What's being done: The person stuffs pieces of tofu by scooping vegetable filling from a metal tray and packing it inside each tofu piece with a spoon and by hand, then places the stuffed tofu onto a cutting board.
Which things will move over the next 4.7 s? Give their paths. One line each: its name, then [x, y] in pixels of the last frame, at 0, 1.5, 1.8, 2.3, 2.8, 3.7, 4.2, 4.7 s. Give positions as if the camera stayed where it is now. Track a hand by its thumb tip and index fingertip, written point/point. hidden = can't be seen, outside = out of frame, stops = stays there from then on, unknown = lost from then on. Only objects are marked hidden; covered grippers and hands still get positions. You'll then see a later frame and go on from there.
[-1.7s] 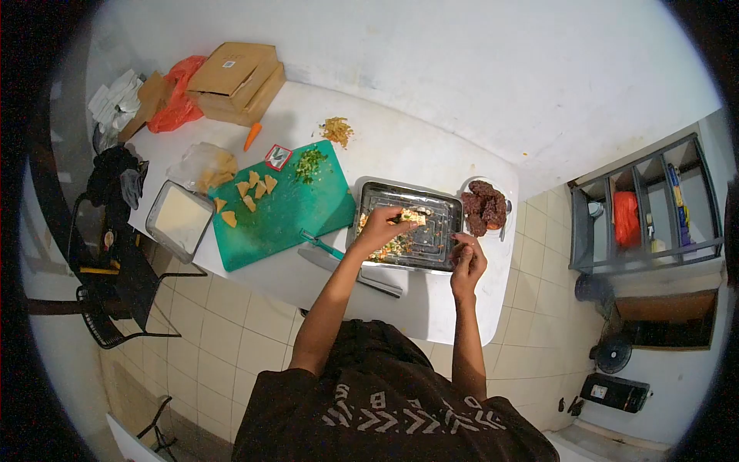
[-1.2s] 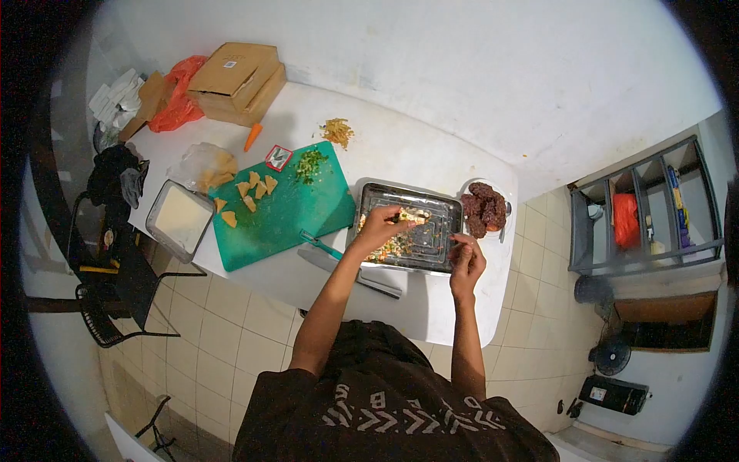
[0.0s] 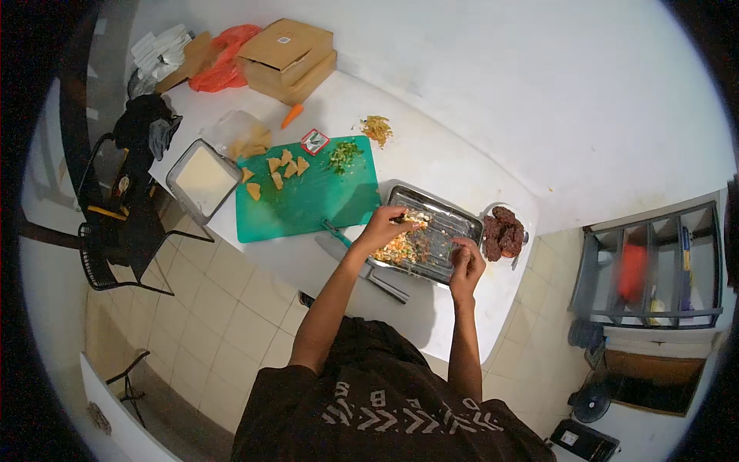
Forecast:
metal spoon: [446, 233] [461, 273] stops
triangular fried tofu piece: [415, 219] [439, 247] [439, 254] [433, 251] [429, 251] [428, 253] [426, 250] [426, 243]
left hand: [417, 225]/[402, 225] [432, 235]/[426, 227] [412, 241]/[408, 233] [413, 235]/[413, 232] [406, 239]/[408, 235] [400, 243]/[402, 240] [409, 251]/[416, 236] [420, 249]/[421, 239]
right hand: [466, 246]/[454, 243] [433, 251]/[435, 256] [435, 259]/[437, 265] [428, 256]/[430, 259] [425, 257]/[428, 261] [424, 257]/[426, 263] [422, 256]/[424, 261] [426, 252]/[431, 244]

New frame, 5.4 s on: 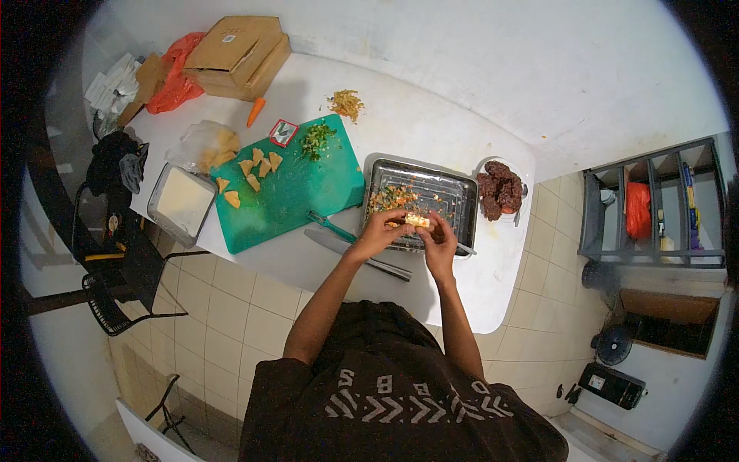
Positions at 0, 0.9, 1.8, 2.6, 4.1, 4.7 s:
left hand: [410, 227]/[411, 215] [412, 231]/[416, 227] [412, 236]/[411, 238] [412, 239]/[416, 233] [413, 236]/[418, 228] [416, 237]/[420, 227]
right hand: [419, 228]/[426, 214] [421, 235]/[424, 228] [419, 242]/[419, 227] [415, 246]/[412, 228] [416, 240]/[413, 222] [419, 241]/[415, 228]

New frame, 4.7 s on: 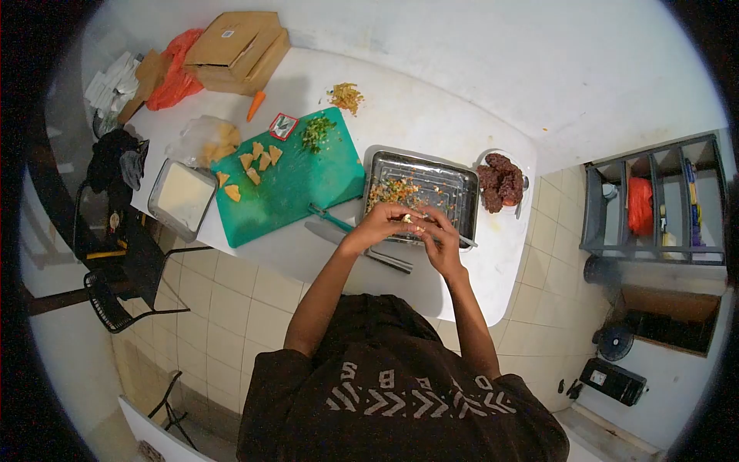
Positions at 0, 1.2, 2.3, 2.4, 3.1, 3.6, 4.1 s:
triangular fried tofu piece: [409, 219] [419, 211] [410, 198] [410, 198] [393, 198] [305, 197] [274, 176]
left hand: [416, 228]/[420, 219] [422, 214]/[425, 206] [405, 202]/[411, 200] [404, 202]/[411, 200] [386, 202]/[392, 197] [303, 202]/[303, 193] [267, 180]/[265, 174]
right hand: [419, 232]/[415, 219] [423, 225]/[434, 204] [427, 216]/[422, 211] [425, 217]/[421, 215] [420, 228]/[424, 218] [413, 229]/[415, 222] [409, 223]/[410, 220]

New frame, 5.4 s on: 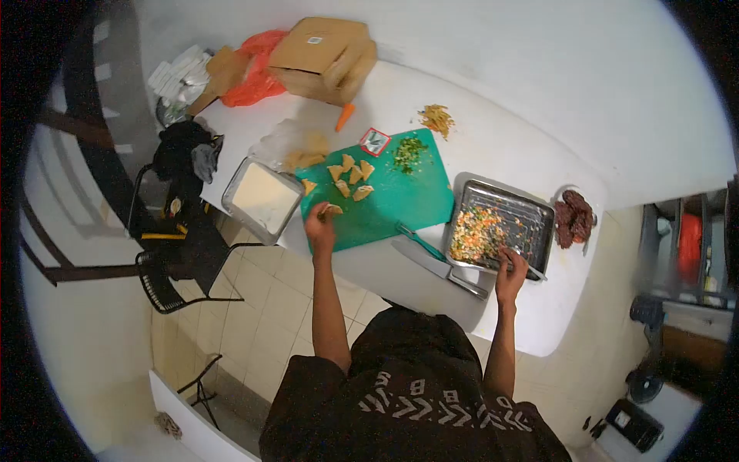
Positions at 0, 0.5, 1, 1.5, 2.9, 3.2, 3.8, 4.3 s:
metal spoon: [529, 267] [519, 260] [514, 259] [519, 237] [491, 231] [507, 232] [528, 236] [520, 237]
triangular fried tofu piece: [334, 209] [408, 235] [416, 240] [423, 242] [439, 245] [461, 238] [498, 235] [504, 236]
left hand: [333, 208]/[329, 204] [399, 233]/[405, 224] [406, 239]/[410, 228] [412, 237]/[421, 235] [426, 241]/[434, 237] [449, 233]/[458, 230] [487, 231]/[492, 230] [492, 235]/[497, 232]
right hand: [506, 257]/[505, 251] [523, 275]/[529, 266] [525, 269]/[527, 268] [529, 237]/[532, 235] [505, 238]/[495, 240] [537, 243]/[525, 242] [563, 249]/[549, 246] [553, 245]/[541, 245]

